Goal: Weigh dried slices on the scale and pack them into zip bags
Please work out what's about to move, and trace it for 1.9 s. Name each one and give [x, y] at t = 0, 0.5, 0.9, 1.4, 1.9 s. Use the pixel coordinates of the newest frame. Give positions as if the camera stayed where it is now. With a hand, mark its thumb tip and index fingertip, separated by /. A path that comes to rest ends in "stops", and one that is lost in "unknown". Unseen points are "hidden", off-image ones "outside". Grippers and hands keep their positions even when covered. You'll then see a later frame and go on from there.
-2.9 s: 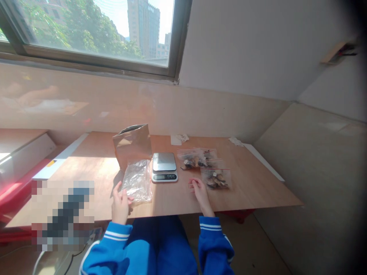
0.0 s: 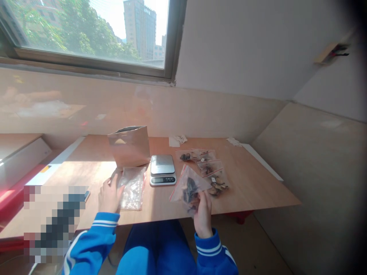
clear zip bag with red seal, for dried slices: [190, 190] [171, 193] [151, 189] [154, 189] [155, 202]
left hand: [122, 184]/[117, 175] [140, 185]/[141, 181] [155, 189]/[153, 197] [157, 189]/[158, 198] [159, 198]/[154, 207]
right hand: [199, 189]/[196, 184] [179, 182]/[172, 186] [173, 181]/[174, 181] [157, 191]/[156, 201] [158, 197]/[157, 208]

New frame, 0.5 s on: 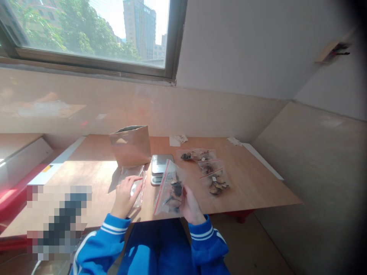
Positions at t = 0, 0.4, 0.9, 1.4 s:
clear zip bag with red seal, for dried slices: [172, 192] [153, 188] [156, 188] [156, 201]
left hand: [142, 184]/[143, 180] [157, 188]/[154, 196] [158, 188]/[159, 197] [161, 197]/[156, 205]
right hand: [180, 182]/[173, 185] [174, 180]/[175, 180] [158, 190]/[157, 199] [159, 196]/[159, 207]

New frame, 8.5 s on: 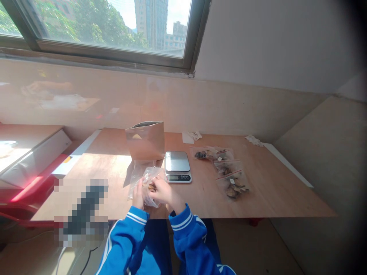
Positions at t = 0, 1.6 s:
handful of dried slices: [152, 186] [149, 112]
right hand: [149, 192]/[148, 188] [148, 116]/[149, 109]

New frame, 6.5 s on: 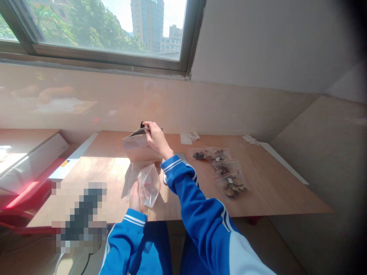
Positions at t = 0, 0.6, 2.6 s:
left hand: [141, 180]/[145, 179] [141, 181]/[145, 180] [149, 183]/[148, 182]
right hand: [147, 131]/[143, 125] [138, 136]/[145, 137] [164, 178]/[163, 180]

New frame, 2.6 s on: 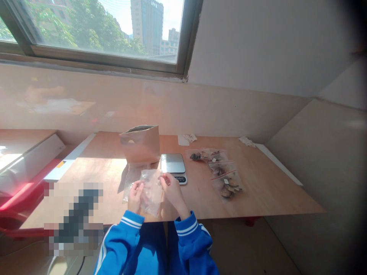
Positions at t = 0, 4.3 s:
clear zip bag with red seal, for dried slices: [150, 192] [138, 185]
left hand: [145, 184]/[145, 184] [124, 140]/[125, 135]
right hand: [161, 179]/[159, 181] [198, 196]/[194, 192]

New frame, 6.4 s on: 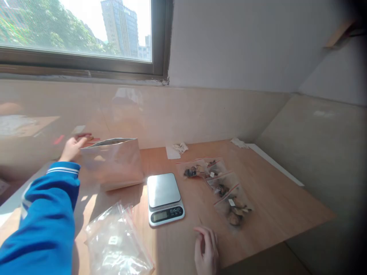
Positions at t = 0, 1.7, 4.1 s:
clear zip bag with red seal, for dried slices: [116, 243] [118, 256] [127, 230]
brown kraft paper pouch: [114, 164] [120, 180] [119, 171]
left hand: [88, 129]/[90, 129] [126, 161]/[132, 152] [109, 189]/[107, 186]
right hand: [202, 236]/[196, 232] outside/[112, 273] [197, 182]/[191, 176]

